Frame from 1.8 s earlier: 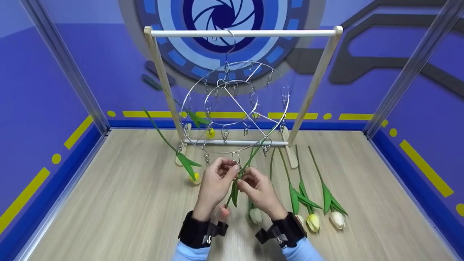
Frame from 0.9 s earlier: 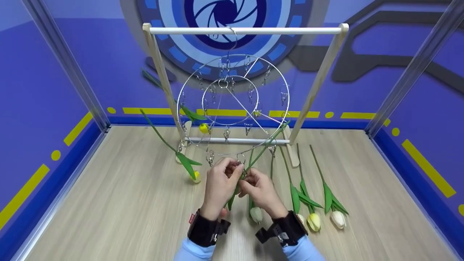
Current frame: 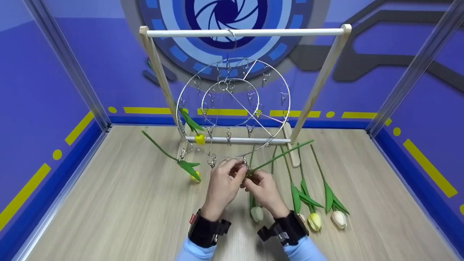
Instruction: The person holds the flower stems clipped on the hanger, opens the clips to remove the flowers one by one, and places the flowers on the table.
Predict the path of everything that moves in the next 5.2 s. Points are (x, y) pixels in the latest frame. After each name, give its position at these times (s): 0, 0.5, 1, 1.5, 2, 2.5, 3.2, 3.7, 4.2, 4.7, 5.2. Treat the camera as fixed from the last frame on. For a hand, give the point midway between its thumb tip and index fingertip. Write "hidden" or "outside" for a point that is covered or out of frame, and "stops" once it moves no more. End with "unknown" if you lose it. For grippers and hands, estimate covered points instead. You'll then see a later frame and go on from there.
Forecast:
pink tulip: (250, 173) (250, 171) (251, 172) (250, 171) (249, 171) (249, 172) (248, 173) (249, 172) (250, 171) (253, 171) (261, 167)
left hand: (248, 167) (248, 166) (247, 166) (246, 167) (245, 169) (245, 170) (244, 171) (243, 171) (242, 170) (240, 166) (235, 167)
right hand: (244, 178) (245, 178) (246, 178) (247, 178) (248, 177) (248, 178) (248, 178) (250, 177) (250, 177) (254, 175) (263, 170)

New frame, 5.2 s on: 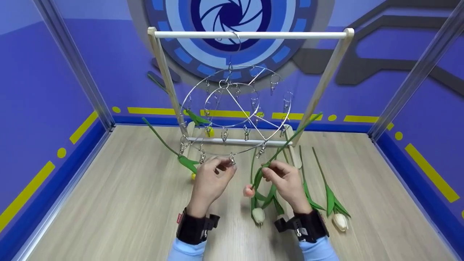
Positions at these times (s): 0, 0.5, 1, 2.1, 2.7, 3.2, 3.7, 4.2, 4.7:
pink tulip: (263, 168) (266, 167) (256, 176) (240, 189) stops
left hand: (238, 168) (229, 167) (226, 170) (223, 172) (224, 172) (224, 173) (223, 173) (219, 172) (207, 166)
right hand: (265, 171) (268, 171) (258, 177) (243, 188) (241, 191) (240, 192) (240, 195) (241, 193) (245, 190)

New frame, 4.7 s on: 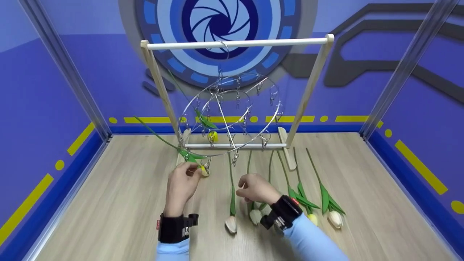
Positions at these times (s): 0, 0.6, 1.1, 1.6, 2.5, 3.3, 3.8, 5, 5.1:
pale yellow tulip: (180, 151) (180, 151) (180, 151) (182, 150) (197, 158) (211, 176) (231, 184) (232, 178) (232, 177)
left hand: (203, 170) (183, 163) (177, 151) (184, 151) (203, 164) (220, 176) (237, 186) (241, 184) (241, 184)
right hand: (241, 193) (239, 178) (235, 173) (236, 174) (239, 176) (244, 181) (246, 180) (247, 172) (246, 171)

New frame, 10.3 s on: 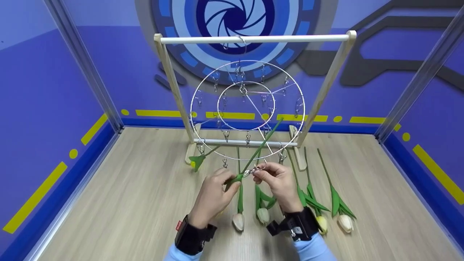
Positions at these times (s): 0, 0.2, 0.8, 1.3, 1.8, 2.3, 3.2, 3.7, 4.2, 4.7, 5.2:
pale yellow tulip: (241, 176) (239, 176) (238, 176) (237, 177) (236, 181) (233, 186) (231, 187) (230, 183) (228, 177) (225, 172) (225, 175)
round metal clip hanger: (247, 109) (247, 109) (246, 108) (240, 108) stops
left hand: (242, 185) (241, 185) (240, 185) (237, 184) (234, 186) (231, 189) (228, 190) (227, 190) (226, 186) (225, 178) (226, 178)
right hand: (258, 173) (258, 173) (258, 170) (262, 165) (263, 167) (274, 168) (292, 170) (288, 171) (284, 172) (280, 174) (276, 177)

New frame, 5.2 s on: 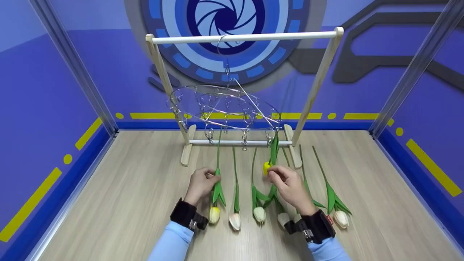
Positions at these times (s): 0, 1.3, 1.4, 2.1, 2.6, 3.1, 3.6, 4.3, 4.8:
pale yellow tulip: (218, 174) (219, 188) stops
bright yellow tulip: (276, 136) (276, 136) (276, 136) (276, 136) (276, 136) (276, 136) (276, 136) (282, 141) (281, 145)
left hand: (222, 178) (221, 191) (221, 192) (220, 191) (226, 184) (251, 175) (264, 155) (269, 146) (268, 151)
right hand: (271, 175) (267, 178) (267, 178) (268, 178) (271, 176) (284, 164) (287, 140) (281, 131) (276, 136)

